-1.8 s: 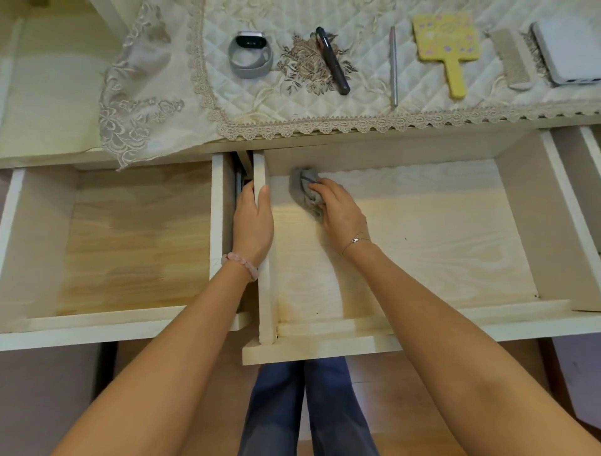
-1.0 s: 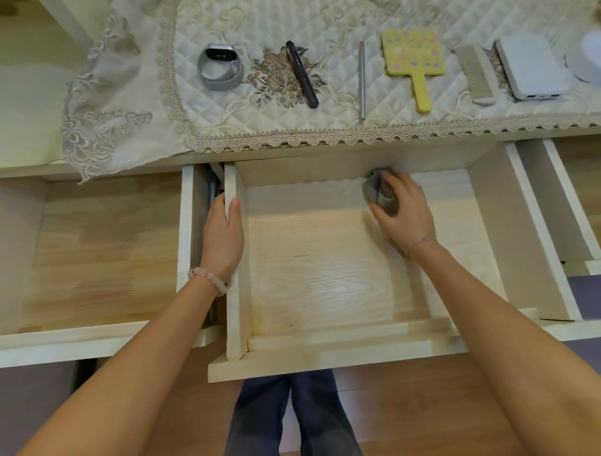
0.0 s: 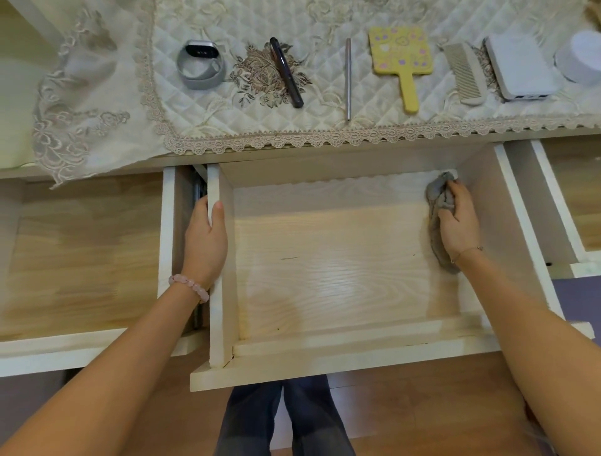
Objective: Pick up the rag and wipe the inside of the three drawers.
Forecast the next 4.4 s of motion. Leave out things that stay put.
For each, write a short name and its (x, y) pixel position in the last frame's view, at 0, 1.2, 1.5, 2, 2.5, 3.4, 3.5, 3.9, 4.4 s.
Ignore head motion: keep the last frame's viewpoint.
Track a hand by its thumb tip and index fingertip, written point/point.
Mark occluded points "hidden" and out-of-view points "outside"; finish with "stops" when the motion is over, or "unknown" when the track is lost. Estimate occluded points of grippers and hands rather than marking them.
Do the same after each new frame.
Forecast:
gray cloth rag: (439, 216) (301, 245) (409, 237) (410, 241) (445, 239) (396, 230) (366, 235) (313, 253) (277, 290)
left hand: (217, 200)/(208, 189) (218, 200)/(210, 190) (217, 201)/(210, 190) (217, 199)/(209, 189) (218, 200)/(208, 188) (218, 200)/(216, 192) stops
right hand: (444, 208)/(448, 179) (312, 247)/(301, 222) (428, 227)/(421, 210) (402, 236)/(421, 202) (458, 229)/(453, 203) (388, 250)/(388, 222) (360, 255)/(358, 227) (315, 257)/(313, 229) (260, 304)/(247, 287)

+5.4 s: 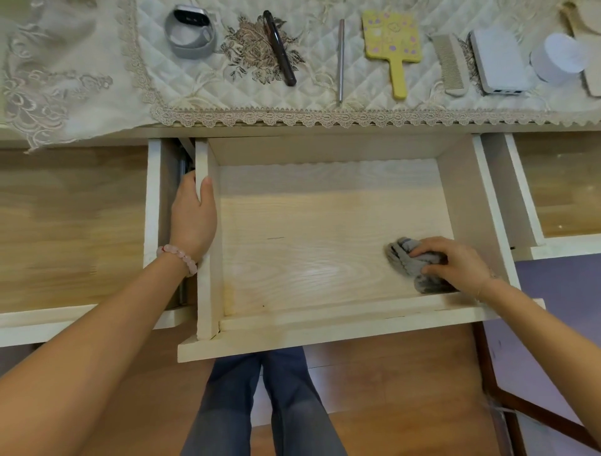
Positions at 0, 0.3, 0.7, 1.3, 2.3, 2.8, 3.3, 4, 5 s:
gray cloth rag: (417, 263) (376, 276) (263, 291) (400, 269) (365, 246) (474, 269) outside outside (563, 223)
left hand: (206, 177)/(211, 174) (206, 176)/(210, 171) (205, 178)/(205, 170) (206, 177)/(199, 167) (208, 193)/(200, 179) (310, 253)/(304, 226) (539, 311)/(512, 281) (559, 184)/(518, 160) (524, 186)/(498, 176)
right hand: (422, 272)/(410, 257) (382, 288)/(371, 271) (253, 299)/(238, 288) (408, 279)/(398, 266) (368, 240)/(386, 203) (494, 261)/(515, 228) outside outside (562, 214)/(555, 200)

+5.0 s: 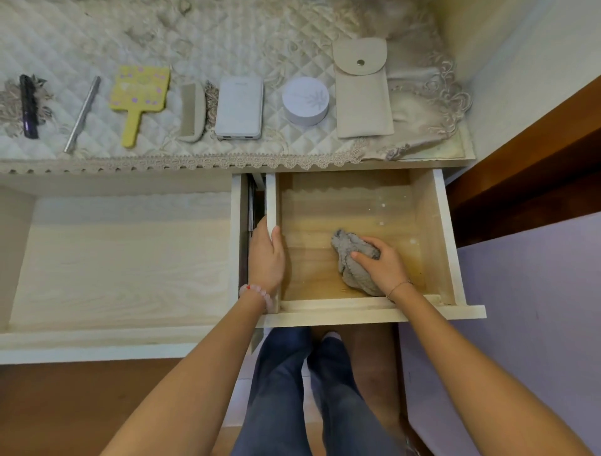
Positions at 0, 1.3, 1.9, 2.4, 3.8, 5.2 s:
gray cloth rag: (356, 260) (377, 206) (390, 199) (311, 214) (364, 237) (343, 283)
left hand: (276, 225)/(270, 213) (276, 208)/(278, 204) (276, 210)/(273, 197) (275, 210)/(271, 197) stops
right hand: (350, 252)/(355, 236) (377, 217)/(385, 193) (391, 198)/(405, 181) (304, 209)/(306, 189) (359, 241)/(359, 219) (348, 296)/(336, 277)

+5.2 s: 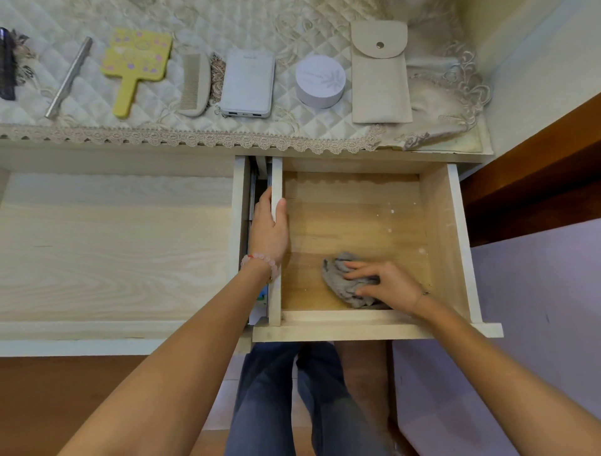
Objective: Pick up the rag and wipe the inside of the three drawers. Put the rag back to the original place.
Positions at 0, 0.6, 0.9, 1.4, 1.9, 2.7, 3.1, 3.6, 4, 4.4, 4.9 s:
gray cloth rag: (347, 279) (365, 285) (383, 282) (378, 273) (371, 265) (291, 296) outside hidden hidden hidden hidden
left hand: (280, 197)/(273, 182) (281, 198)/(273, 183) (280, 198)/(269, 183) (280, 197)/(272, 183) (275, 215)/(263, 198) outside unknown
right hand: (353, 294)/(341, 273) (374, 297)/(359, 286) (390, 295)/(378, 268) (378, 271)/(379, 253) (371, 265)/(371, 241) (294, 352)/(285, 293) outside unknown

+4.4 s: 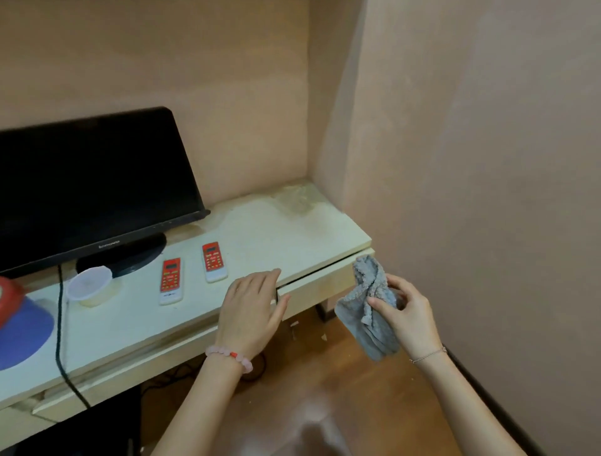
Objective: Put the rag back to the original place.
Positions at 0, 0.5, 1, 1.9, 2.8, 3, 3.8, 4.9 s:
gray cloth rag: (368, 307) (316, 226) (282, 199) (287, 214) (283, 251) (281, 248) (282, 219) (282, 219)
left hand: (286, 295)/(277, 276) (280, 228)/(272, 218) (284, 193)/(278, 196) (262, 214)/(267, 205) (250, 240)/(246, 240) (243, 238)/(243, 237) (250, 215)/(242, 208) (366, 187)/(366, 181)
right hand: (368, 300)/(376, 276) (315, 227)/(319, 212) (288, 209)/(283, 193) (299, 208)/(300, 215) (288, 232)/(290, 232) (289, 230)/(293, 231) (300, 194)/(299, 179) (416, 205)/(437, 190)

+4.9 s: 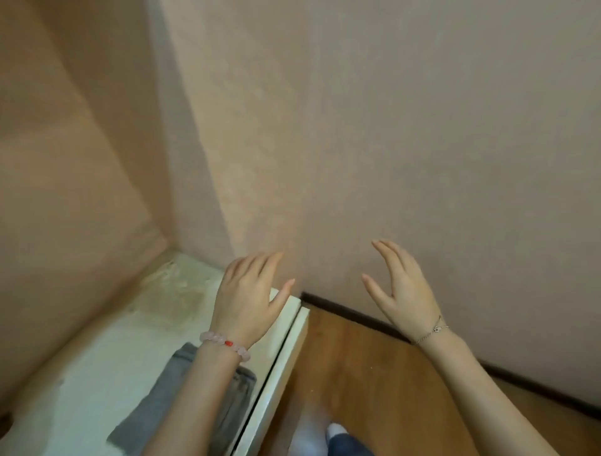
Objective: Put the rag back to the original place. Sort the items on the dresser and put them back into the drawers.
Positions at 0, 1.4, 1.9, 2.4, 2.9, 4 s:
left hand: (288, 280)/(277, 260) outside outside outside unknown
right hand: (362, 273)/(372, 239) outside outside unknown

